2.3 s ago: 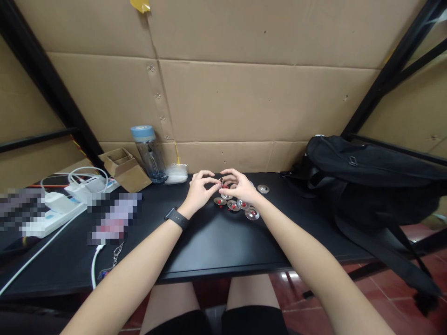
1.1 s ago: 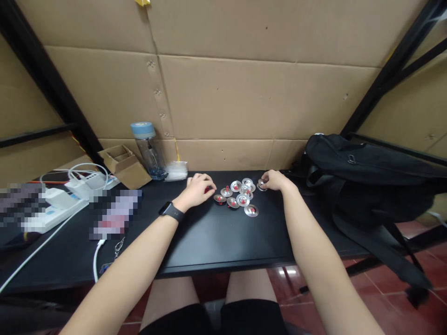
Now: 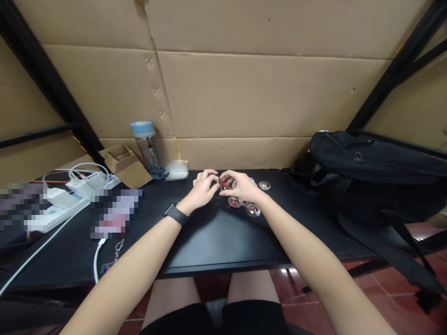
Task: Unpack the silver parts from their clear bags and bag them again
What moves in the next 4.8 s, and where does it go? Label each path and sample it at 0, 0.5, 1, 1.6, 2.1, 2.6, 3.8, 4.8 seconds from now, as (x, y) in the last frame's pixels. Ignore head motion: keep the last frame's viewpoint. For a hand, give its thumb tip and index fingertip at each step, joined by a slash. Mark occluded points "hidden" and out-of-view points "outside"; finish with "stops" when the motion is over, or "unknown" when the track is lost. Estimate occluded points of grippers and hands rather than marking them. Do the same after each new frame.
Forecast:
silver metal disc: (224, 184) (232, 179) (264, 184) hidden hidden hidden hidden hidden
silver metal disc: (227, 191) (227, 191) (227, 191) (223, 186) (231, 182) (227, 181) (257, 176) hidden
silver metal disc: (237, 185) (237, 185) (237, 185) (237, 185) (237, 185) (237, 185) (237, 185) (226, 188)
small red plastic pin: (223, 185) (214, 185) (209, 189) hidden hidden hidden hidden hidden
small red plastic pin: (228, 187) (228, 187) (228, 187) (229, 184) (229, 182) (226, 182) (208, 187) hidden
left hand: (219, 184)/(219, 183) (211, 185)/(210, 186) (210, 187)/(210, 186) (218, 189)/(227, 185) (215, 188)/(230, 183) (222, 183)/(221, 181) (208, 186)/(208, 190) (221, 190)/(221, 191)
right hand: (220, 195)/(219, 181) (234, 189)/(231, 177) (265, 191)/(264, 181) (230, 191)/(225, 178) (224, 194)/(223, 176) (222, 191)/(222, 173) (251, 181)/(252, 178) (220, 195)/(225, 192)

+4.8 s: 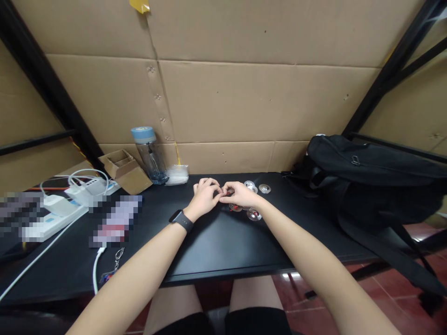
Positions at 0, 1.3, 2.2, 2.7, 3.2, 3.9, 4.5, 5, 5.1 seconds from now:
silver metal disc: (227, 193) (265, 186) hidden hidden hidden hidden hidden hidden hidden
silver metal disc: (235, 207) (230, 209) (229, 187) (228, 189) (262, 179) (265, 188) hidden hidden hidden
silver metal disc: (245, 204) (245, 204) (245, 204) (245, 204) (245, 204) (245, 204) (232, 196) (227, 189) (227, 189)
small red plastic pin: (235, 207) (230, 210) (225, 189) (220, 188) (206, 188) hidden hidden hidden hidden
small red plastic pin: hidden hidden hidden hidden (245, 204) (245, 204) (232, 194) (229, 190) (228, 190)
left hand: (222, 195)/(222, 195) (231, 205)/(234, 210) (222, 189)/(220, 191) (220, 190)/(219, 192) (205, 188)/(206, 189) (207, 191)/(208, 193) (228, 201)/(226, 204) (223, 189)/(222, 189) (223, 191)/(222, 191)
right hand: (221, 199)/(226, 196) (258, 182)/(257, 175) (225, 197)/(222, 186) (227, 202)/(223, 188) (257, 188)/(260, 180) (259, 191)/(257, 182) (234, 197)/(237, 195) (222, 198)/(229, 193) (222, 199)/(228, 194)

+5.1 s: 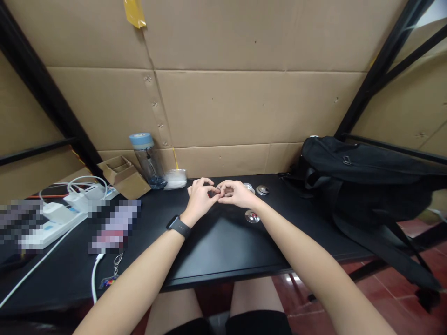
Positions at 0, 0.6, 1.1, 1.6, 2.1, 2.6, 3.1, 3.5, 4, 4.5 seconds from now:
silver metal disc: (223, 192) (224, 189) (235, 184) (261, 188) (261, 189) hidden hidden hidden hidden hidden
silver metal disc: (236, 191) (236, 191) (236, 191) (236, 191) (236, 191) (235, 190) (222, 186) (222, 189) (232, 181) (261, 189)
small red plastic pin: (226, 192) (221, 189) (213, 188) (206, 196) hidden hidden hidden hidden hidden hidden
small red plastic pin: (236, 189) (236, 189) (236, 189) (236, 189) (236, 189) (230, 187) (223, 185) (220, 189) (216, 186) (206, 196)
left hand: (220, 193)/(219, 194) (218, 188)/(219, 189) (211, 187)/(210, 189) (205, 194)/(205, 197) (206, 193)/(206, 195) (208, 194)/(208, 197) (215, 192)/(217, 189) (218, 191)/(217, 191) (212, 187)/(212, 188) (204, 194)/(203, 197)
right hand: (219, 202)/(225, 196) (220, 202)/(216, 184) (229, 194)/(229, 182) (262, 194)/(262, 186) (262, 195)/(261, 186) (240, 188)/(235, 188) (224, 194)/(220, 184) (219, 198)/(216, 183) (230, 188)/(230, 177) (262, 193)/(260, 185)

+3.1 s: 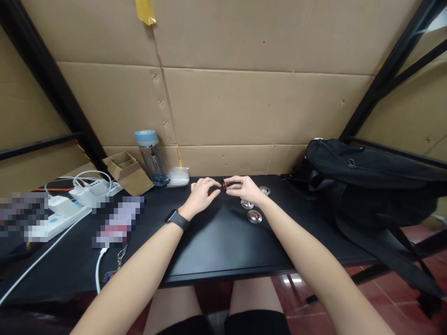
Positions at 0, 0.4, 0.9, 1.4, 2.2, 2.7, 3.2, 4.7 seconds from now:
silver metal disc: (226, 185) (225, 188) (236, 181) (263, 189) hidden hidden hidden hidden
silver metal disc: hidden hidden hidden (245, 195) (244, 191) (228, 188) (226, 189) (264, 190)
small red plastic pin: (226, 184) (223, 188) (219, 185) (209, 195) hidden hidden hidden hidden
small red plastic pin: hidden hidden hidden hidden hidden (225, 186) (221, 190) (209, 194)
left hand: (218, 191)/(221, 189) (221, 190)/(220, 190) (216, 186)/(215, 187) (207, 193)/(205, 196) (216, 194)/(217, 197) (222, 190)/(221, 190) (217, 192)/(218, 192) (207, 195)/(205, 197)
right hand: (227, 193)/(223, 183) (222, 197)/(219, 182) (234, 188)/(233, 177) (264, 194)/(262, 186) (245, 196)/(239, 193) (227, 189)/(221, 186) (222, 197)/(218, 184) (262, 194)/(262, 184)

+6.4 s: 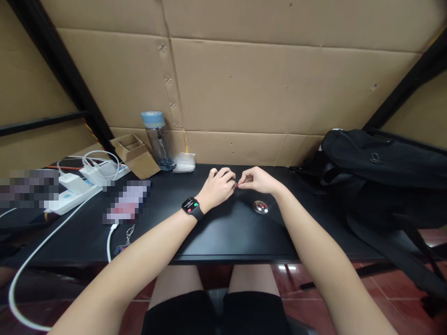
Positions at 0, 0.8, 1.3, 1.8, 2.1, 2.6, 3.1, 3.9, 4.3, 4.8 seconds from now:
left hand: (234, 187)/(234, 188) (231, 188)/(228, 189) (186, 182)/(187, 178) (135, 189)/(135, 181) (126, 197)/(124, 183) (125, 204)/(121, 187) (123, 203)/(123, 188) (122, 203)/(123, 189) (121, 199)/(122, 187) (200, 192)/(203, 189)

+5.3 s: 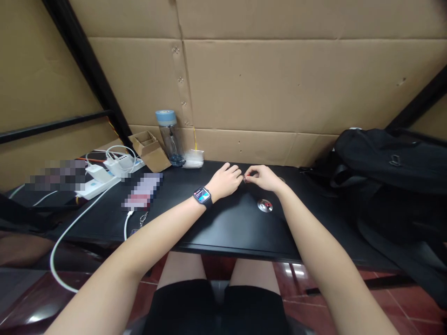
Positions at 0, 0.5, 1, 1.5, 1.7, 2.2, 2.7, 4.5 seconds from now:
silver metal disc: (245, 179) (242, 176) (241, 180) (228, 197) (225, 203) (229, 194) (278, 164) hidden
small red plastic pin: hidden hidden (240, 181) hidden hidden hidden (214, 169) hidden
left hand: (238, 181)/(238, 181) (240, 180)/(238, 179) (238, 181)/(238, 181) (235, 181)/(233, 182) (235, 182)/(232, 183) (238, 184)/(236, 182) (211, 169)/(210, 171) (312, 313)/(337, 225)
right hand: (246, 179)/(246, 179) (241, 179)/(244, 178) (241, 186)/(244, 179) (230, 206)/(214, 189) (226, 211)/(208, 196) (229, 204)/(212, 183) (270, 170)/(273, 159) (267, 170)/(263, 169)

